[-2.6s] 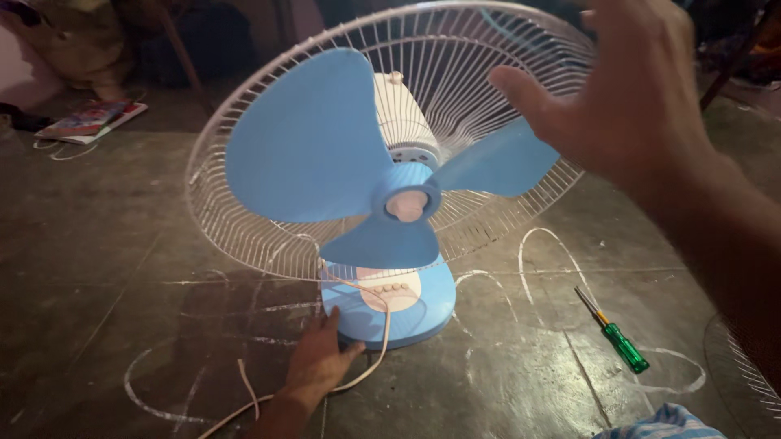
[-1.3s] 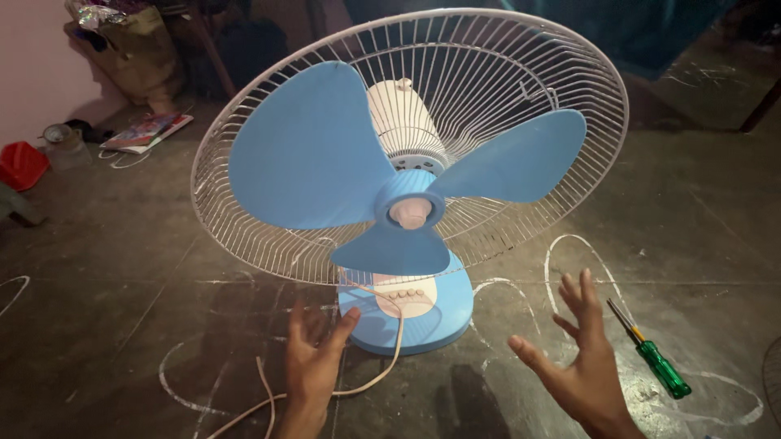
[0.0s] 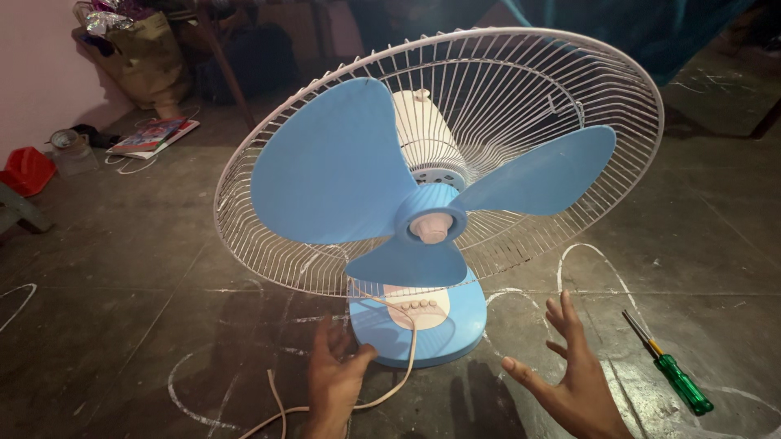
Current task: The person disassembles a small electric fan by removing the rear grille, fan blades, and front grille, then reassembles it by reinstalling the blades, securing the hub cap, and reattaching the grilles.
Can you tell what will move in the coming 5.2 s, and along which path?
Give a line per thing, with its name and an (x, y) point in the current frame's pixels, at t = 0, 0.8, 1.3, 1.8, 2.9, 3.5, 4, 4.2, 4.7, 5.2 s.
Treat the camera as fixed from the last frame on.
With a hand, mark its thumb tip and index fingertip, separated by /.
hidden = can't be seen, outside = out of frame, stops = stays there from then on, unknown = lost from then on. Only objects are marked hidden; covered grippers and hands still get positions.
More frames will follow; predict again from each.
blue and white table fan: (430, 222) (430, 222) (452, 214) (444, 206) (457, 257) (458, 253) (460, 264) stops
left hand: (374, 345)/(325, 318) (392, 319)/(364, 280) (448, 286)/(422, 247) (430, 274)/(414, 243) (336, 246)/(335, 243) (359, 258)/(365, 219) (389, 274)/(398, 251) (390, 273)/(398, 251) (397, 271)/(403, 257) (391, 272)/(398, 264)
right hand: (503, 358)/(566, 286) (594, 327)/(700, 229) (593, 127)/(615, 83) (615, 89)/(631, 102) (575, 308)/(568, 329) (583, 324)/(578, 348) (577, 326)/(583, 351) (579, 327)/(585, 348) (580, 340)/(579, 347) (580, 341)/(581, 354)

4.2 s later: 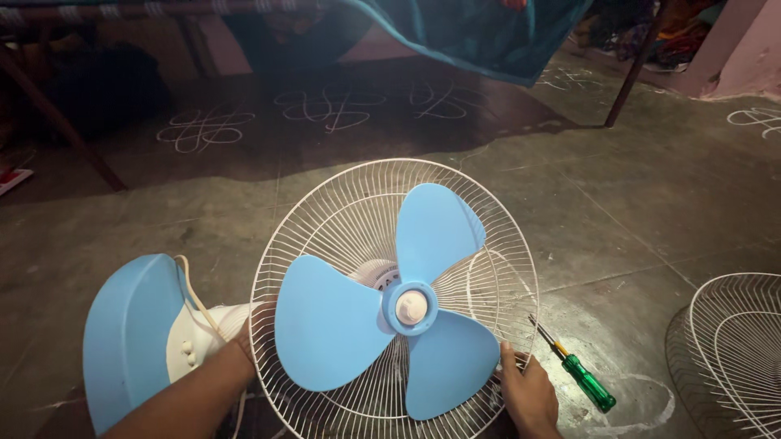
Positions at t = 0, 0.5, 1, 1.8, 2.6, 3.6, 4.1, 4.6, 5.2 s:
blue and white table fan: (382, 309) (381, 306) (382, 309) (362, 300) stops
white wire front fan grille: (747, 356) (747, 356) (747, 356) (747, 356) (747, 356) outside (664, 433) (413, 418) (419, 310)
left hand: (307, 333)/(313, 303) (314, 330)/(320, 309) (307, 335)/(314, 320) (490, 339)/(495, 342) (638, 325)/(687, 332) (612, 359)/(654, 363) (535, 333)/(587, 328) (347, 347)/(387, 313) (294, 396)/(273, 394)
right hand: (505, 344)/(513, 359) (508, 356)/(508, 359) (508, 359)/(511, 367) (742, 384)/(656, 369) outside outside outside outside (672, 311)/(617, 267)

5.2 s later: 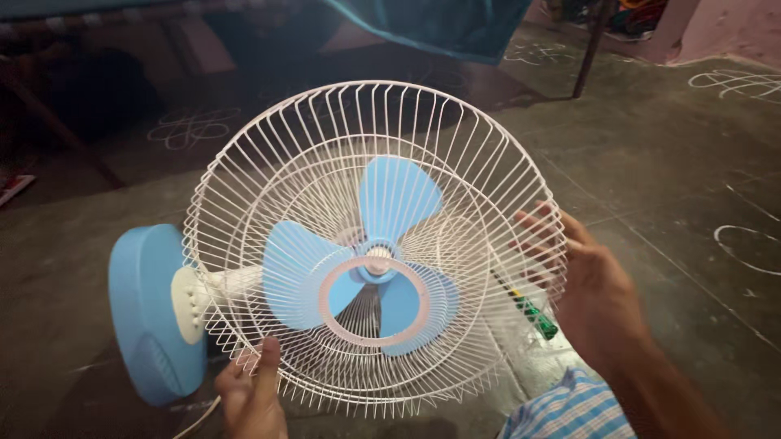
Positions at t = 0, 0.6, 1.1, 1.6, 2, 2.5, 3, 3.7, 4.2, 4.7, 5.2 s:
blue and white table fan: (342, 266) (342, 266) (342, 266) (342, 266) (342, 266) (320, 286) (275, 294) (263, 289) (251, 293) stops
white wire front fan grille: (375, 266) (345, 259) (352, 261) (353, 258) (342, 259) (340, 270) (284, 283) (269, 284) stops
left hand: (271, 351)/(253, 353) (274, 329)/(240, 337) (304, 338)/(235, 350) (309, 340)/(270, 339) (239, 339)/(167, 366) (168, 391)/(109, 387) (132, 399)/(92, 404) (99, 373)/(50, 396) (143, 374)/(78, 386) (282, 373)/(207, 317) (282, 378)/(214, 316)
right hand: (568, 239)/(535, 211) (462, 220)/(467, 198) (450, 231)/(477, 209) (455, 228)/(456, 233) (445, 235)/(448, 236) (443, 247)/(440, 257) (398, 273)/(406, 281) (391, 274)/(403, 275) (389, 276)/(423, 261) (346, 372)/(365, 277) (352, 367)/(369, 285)

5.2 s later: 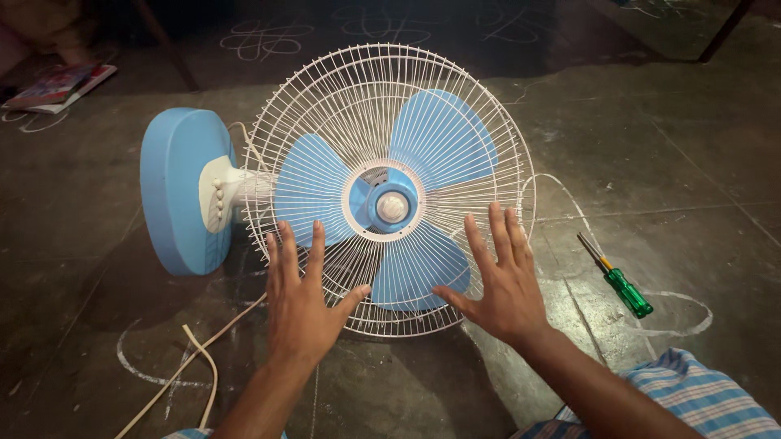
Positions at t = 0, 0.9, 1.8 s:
left hand: (369, 290)/(316, 218) (358, 271)/(281, 213) (98, 315)/(224, 250)
right hand: (436, 295)/(469, 217) (469, 285)/(518, 232) (763, 319)/(597, 267)

